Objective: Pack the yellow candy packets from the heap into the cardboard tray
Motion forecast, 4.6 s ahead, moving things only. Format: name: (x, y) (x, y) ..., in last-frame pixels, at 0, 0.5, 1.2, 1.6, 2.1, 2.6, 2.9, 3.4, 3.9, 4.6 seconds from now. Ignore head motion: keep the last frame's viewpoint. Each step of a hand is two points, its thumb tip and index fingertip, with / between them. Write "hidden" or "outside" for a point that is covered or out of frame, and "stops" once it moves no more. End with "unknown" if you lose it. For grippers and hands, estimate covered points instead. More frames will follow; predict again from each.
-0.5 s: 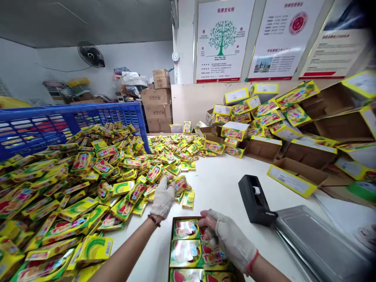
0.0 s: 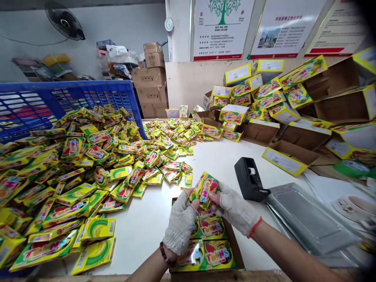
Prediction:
yellow candy packet: (205, 190) (208, 205) (205, 211) (201, 211) hidden hidden hidden (205, 222) (208, 209) (207, 218)
left hand: (199, 198)/(196, 188) (200, 244)/(197, 216) (205, 244)/(197, 218) (202, 245)/(197, 216) (195, 234)/(194, 215) (196, 237)/(195, 218) (197, 241)/(196, 217) (203, 244)/(196, 214) (141, 184)/(138, 173) (163, 207)/(161, 193)
right hand: (209, 193)/(208, 187) (215, 204)/(209, 198) (210, 204)/(208, 205) (209, 205)/(204, 205) (205, 209)/(201, 202) (203, 213)/(200, 205) (212, 218)/(203, 208) (212, 217)/(201, 210) (210, 226)/(203, 213) (209, 223)/(205, 214)

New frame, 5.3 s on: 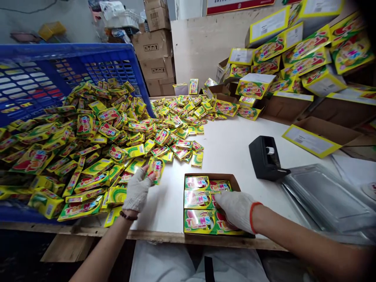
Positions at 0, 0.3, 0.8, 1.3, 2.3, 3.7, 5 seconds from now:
yellow candy packet: (155, 169) (194, 180) (227, 195) (219, 198) (221, 200) stops
yellow candy packet: hidden hidden hidden (163, 151) (211, 163) (217, 181) (216, 184)
left hand: (156, 172)/(152, 166) (192, 183)/(187, 170) (187, 174)/(188, 166) (161, 158)/(161, 153) (214, 180)/(202, 158) (213, 200)/(214, 188) (167, 165)/(159, 158)
right hand: (230, 222)/(222, 212) (222, 202)/(220, 198) (234, 191)/(228, 190) (224, 198)/(218, 196) (226, 162)/(216, 163) (228, 178)/(223, 179) (231, 175)/(229, 168)

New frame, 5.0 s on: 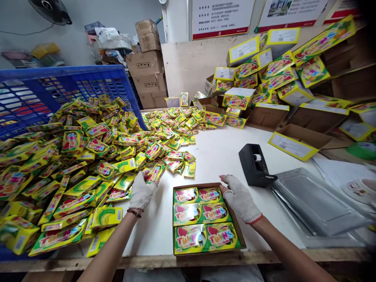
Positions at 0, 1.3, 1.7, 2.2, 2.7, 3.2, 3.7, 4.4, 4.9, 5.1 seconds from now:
yellow candy packet: (154, 173) (124, 204) (197, 211) (209, 213) (213, 211) stops
yellow candy packet: (101, 240) (101, 240) (101, 240) (116, 236) (135, 220) (196, 197) (212, 189) (218, 189) stops
left hand: (158, 178)/(150, 172) (121, 211)/(120, 204) (178, 223)/(174, 200) (109, 245)/(115, 226) (143, 211)/(135, 201) (188, 193)/(182, 188) (195, 201)/(195, 183) (235, 225)/(230, 196) (241, 236)/(227, 197) (240, 234)/(227, 198)

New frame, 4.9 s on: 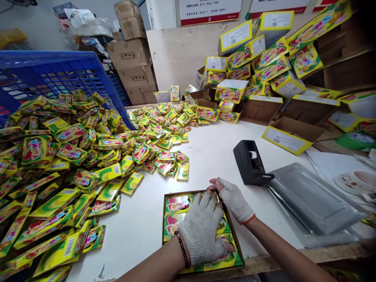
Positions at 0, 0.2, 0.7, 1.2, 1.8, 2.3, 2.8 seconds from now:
yellow candy packet: hidden hidden (165, 164) (171, 215) (187, 250) (182, 251) (192, 253)
yellow candy packet: (183, 172) (183, 172) (180, 173) (221, 190) (214, 252) (209, 259) (215, 249)
left hand: (242, 251)/(224, 204) (240, 248)/(224, 205) (168, 173)/(170, 167) (160, 212)/(164, 201) (187, 266)/(187, 235) (182, 240)/(179, 218) (188, 272)/(196, 243)
right hand: (215, 179)/(210, 183) (208, 178)/(205, 184) (188, 174)/(182, 170) (220, 185)/(213, 183) (215, 235)/(215, 238) (198, 242)/(190, 225) (217, 262)/(207, 234)

